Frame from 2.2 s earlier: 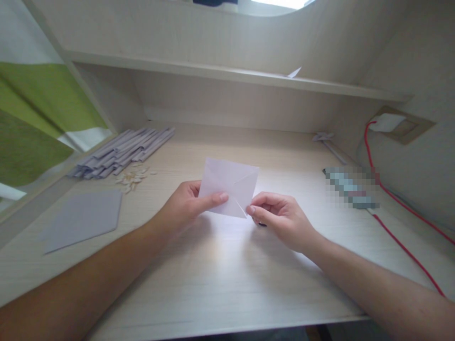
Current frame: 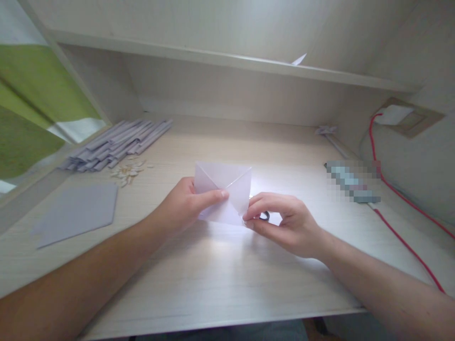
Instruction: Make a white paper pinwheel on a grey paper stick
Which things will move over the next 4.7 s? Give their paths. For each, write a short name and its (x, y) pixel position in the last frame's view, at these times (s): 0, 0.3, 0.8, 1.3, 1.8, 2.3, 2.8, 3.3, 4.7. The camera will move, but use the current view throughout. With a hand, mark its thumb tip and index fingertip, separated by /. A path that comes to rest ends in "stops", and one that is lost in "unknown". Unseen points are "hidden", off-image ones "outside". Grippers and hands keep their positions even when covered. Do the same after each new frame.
white paper square with diagonal slits: (223, 193) (223, 193) (225, 192) (225, 193) (225, 192) (224, 192) (225, 193) (222, 190) (213, 178)
left hand: (231, 195)/(231, 195) (233, 195)/(232, 193) (234, 194)/(231, 192) (234, 194)/(229, 195) (235, 195)/(230, 195) (233, 196)/(231, 193) (234, 196)/(231, 198) (231, 192)/(229, 190) (225, 181)/(219, 181)
right hand: (249, 223)/(244, 224) (251, 218)/(247, 219) (252, 212)/(251, 211) (252, 210)/(252, 209) (253, 208)/(253, 208) (253, 208)/(257, 206) (252, 208)/(258, 205) (252, 204)/(256, 203) (267, 216)/(272, 220)

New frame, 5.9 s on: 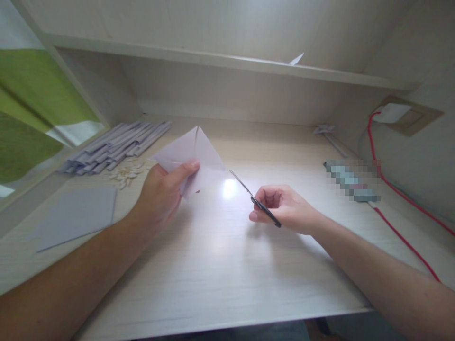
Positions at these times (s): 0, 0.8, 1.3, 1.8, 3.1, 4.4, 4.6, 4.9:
white paper square with diagonal slits: (193, 161) (197, 162) (197, 163) (196, 162) (226, 212) (227, 188) (227, 189) (222, 189)
black-handled scissors: (256, 202) (258, 203) (258, 203) (258, 202) (259, 223) stops
left hand: (204, 161)/(203, 159) (206, 165)/(205, 165) (205, 167)/(204, 168) (204, 166)/(203, 164) (229, 215)/(230, 213) (233, 193)/(231, 195) (232, 193)/(228, 195) (229, 192)/(226, 196)
right hand: (248, 221)/(259, 213) (247, 221)/(263, 215) (247, 220)/(268, 214) (247, 220)/(270, 214) (251, 208)/(254, 212) (244, 214)/(246, 217) (243, 217)/(246, 221) (250, 213)/(256, 204)

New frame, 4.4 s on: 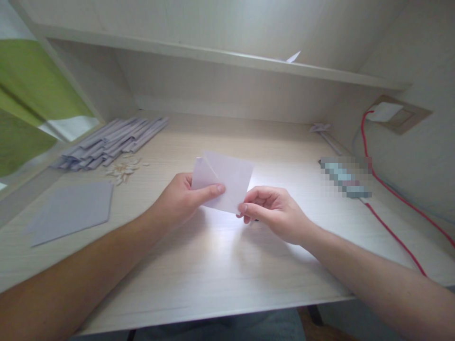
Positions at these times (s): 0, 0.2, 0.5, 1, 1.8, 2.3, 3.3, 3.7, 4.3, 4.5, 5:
left hand: (229, 188)/(226, 190) (228, 188)/(224, 190) (224, 187)/(222, 191) (227, 188)/(225, 190) (227, 191)/(223, 196) (226, 192)/(221, 200) (225, 193)/(224, 196) (225, 193)/(225, 195) (226, 191)/(224, 194) (227, 190)/(225, 193) (224, 186)/(220, 189)
right hand: (239, 208)/(241, 211) (238, 211)/(241, 215) (245, 208)/(251, 199) (243, 212)/(239, 212) (242, 212)/(240, 211) (242, 212)/(241, 211) (244, 205)/(246, 201) (245, 205)/(249, 199) (246, 203)/(249, 200) (245, 202)/(249, 199) (247, 199)/(250, 198)

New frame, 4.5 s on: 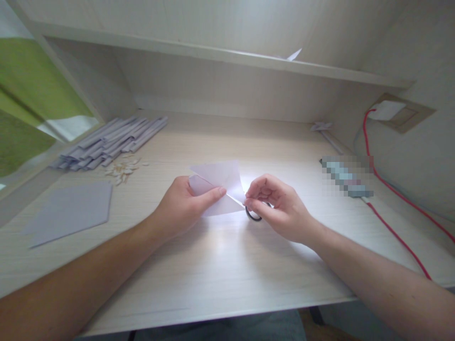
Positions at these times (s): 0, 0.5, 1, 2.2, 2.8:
white paper square with diagonal slits: (220, 188) (218, 185) (210, 175) (195, 163) (191, 161)
black-handled scissors: (252, 211) (252, 211) (254, 201) (255, 192) (253, 204)
left hand: (228, 190)/(225, 193) (225, 186)/(221, 189) (218, 176)/(215, 176) (204, 160)/(203, 154) (199, 160)/(194, 154)
right hand: (247, 202)/(251, 199) (248, 199)/(251, 198) (263, 208)/(269, 209) (247, 213)/(255, 204) (246, 229)/(259, 216)

